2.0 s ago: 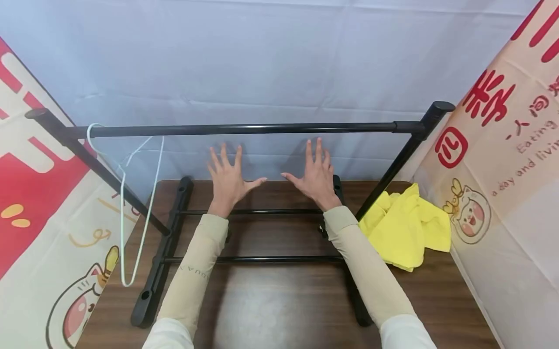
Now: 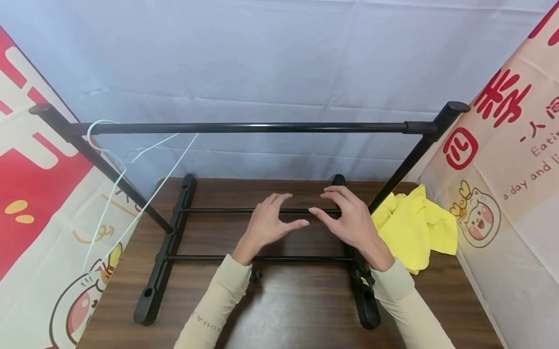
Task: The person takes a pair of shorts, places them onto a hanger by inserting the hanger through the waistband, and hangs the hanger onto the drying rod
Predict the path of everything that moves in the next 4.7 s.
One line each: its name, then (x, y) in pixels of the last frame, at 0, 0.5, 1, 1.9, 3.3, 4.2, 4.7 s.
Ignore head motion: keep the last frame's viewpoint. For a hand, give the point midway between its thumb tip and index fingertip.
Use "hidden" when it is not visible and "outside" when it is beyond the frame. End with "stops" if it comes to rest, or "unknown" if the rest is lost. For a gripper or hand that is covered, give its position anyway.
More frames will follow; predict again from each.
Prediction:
yellow drawstring shorts: (412, 226) (412, 226) (412, 226) (412, 226) (398, 225) (406, 236) (416, 233)
left hand: (305, 208) (328, 223) (353, 241) (406, 248) (385, 218) (395, 229) (408, 229)
right hand: (324, 205) (349, 219) (384, 210) (424, 194) (426, 218) (420, 224) (436, 224)

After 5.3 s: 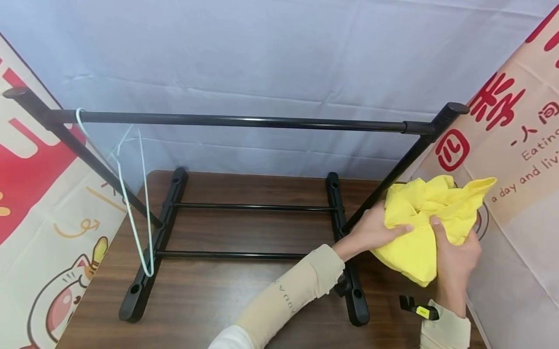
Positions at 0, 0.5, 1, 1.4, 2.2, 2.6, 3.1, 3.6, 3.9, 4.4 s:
yellow drawstring shorts: (426, 221) (437, 217) (397, 223) (333, 232) (287, 229) (285, 227) (279, 215) (277, 214) (278, 217) (272, 221)
left hand: (413, 215) (406, 218) (362, 229) (319, 240) (284, 233) (274, 226) (255, 217) (254, 214) (255, 216) (262, 219)

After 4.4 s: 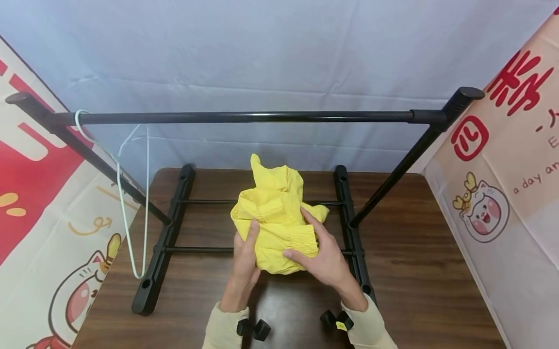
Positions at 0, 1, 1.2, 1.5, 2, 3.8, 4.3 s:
yellow drawstring shorts: (276, 217) (292, 229) (297, 234) (304, 242) (296, 210) (346, 208) (321, 221)
left hand: (266, 216) (288, 230) (295, 232) (296, 227) (274, 204) (258, 232) (293, 236)
right hand: (301, 229) (318, 233) (318, 235) (324, 222) (334, 206) (403, 184) (366, 185)

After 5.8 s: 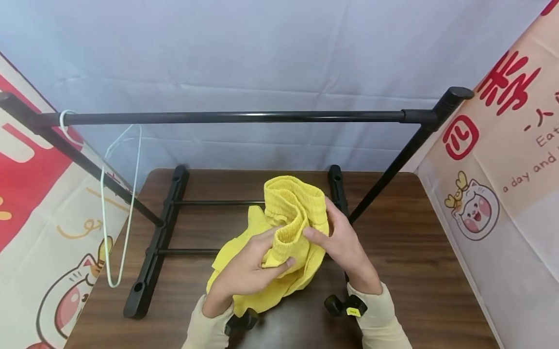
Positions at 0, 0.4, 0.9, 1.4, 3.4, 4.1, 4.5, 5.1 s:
yellow drawstring shorts: (279, 238) (283, 235) (273, 227) (274, 209) (272, 198) (280, 230) (284, 236) (277, 239)
left hand: (305, 246) (269, 234) (215, 210) (197, 179) unknown
right hand: (310, 208) (336, 198) (365, 193) (367, 169) (402, 167) (334, 220) (338, 233) (333, 235)

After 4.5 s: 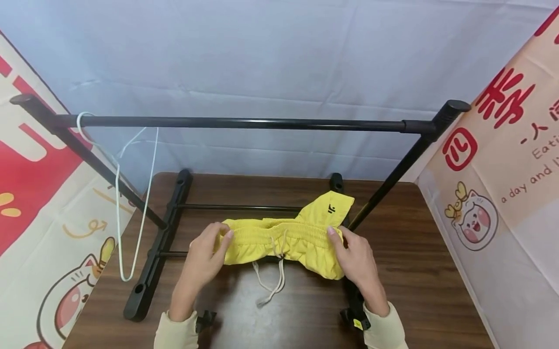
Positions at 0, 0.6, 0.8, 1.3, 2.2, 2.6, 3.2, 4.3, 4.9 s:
yellow drawstring shorts: (286, 240) (279, 244) (279, 241) (285, 227) (280, 238) (278, 239) (274, 239) stops
light blue wire hanger: (134, 190) (134, 190) (134, 190) (134, 190) (134, 190) (134, 190) (134, 190) (133, 173) (129, 172)
left hand: (238, 233) (240, 245) (240, 238) (234, 212) (230, 211) (230, 207) (160, 172) (129, 150) (124, 160)
right hand: (339, 238) (335, 240) (342, 230) (357, 208) (333, 213) (333, 214) (329, 216) stops

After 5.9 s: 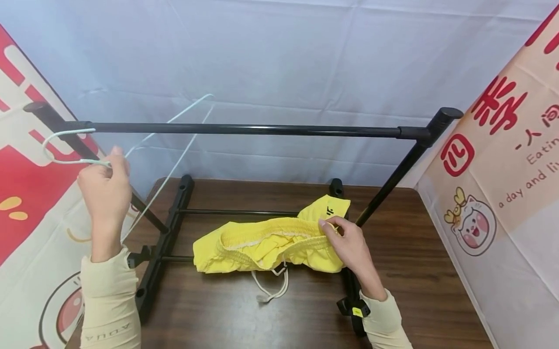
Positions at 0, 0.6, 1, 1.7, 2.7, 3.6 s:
yellow drawstring shorts: (273, 243) (273, 243) (275, 244) (277, 244) (294, 240) (276, 248)
light blue wire hanger: (140, 179) (192, 206) (231, 204) (258, 218) (266, 230) (259, 229)
left hand: (127, 168) (189, 200) (210, 210) (245, 218) (258, 239) (258, 240)
right hand: (326, 223) (325, 225) (325, 227) (326, 227) (352, 213) (322, 249)

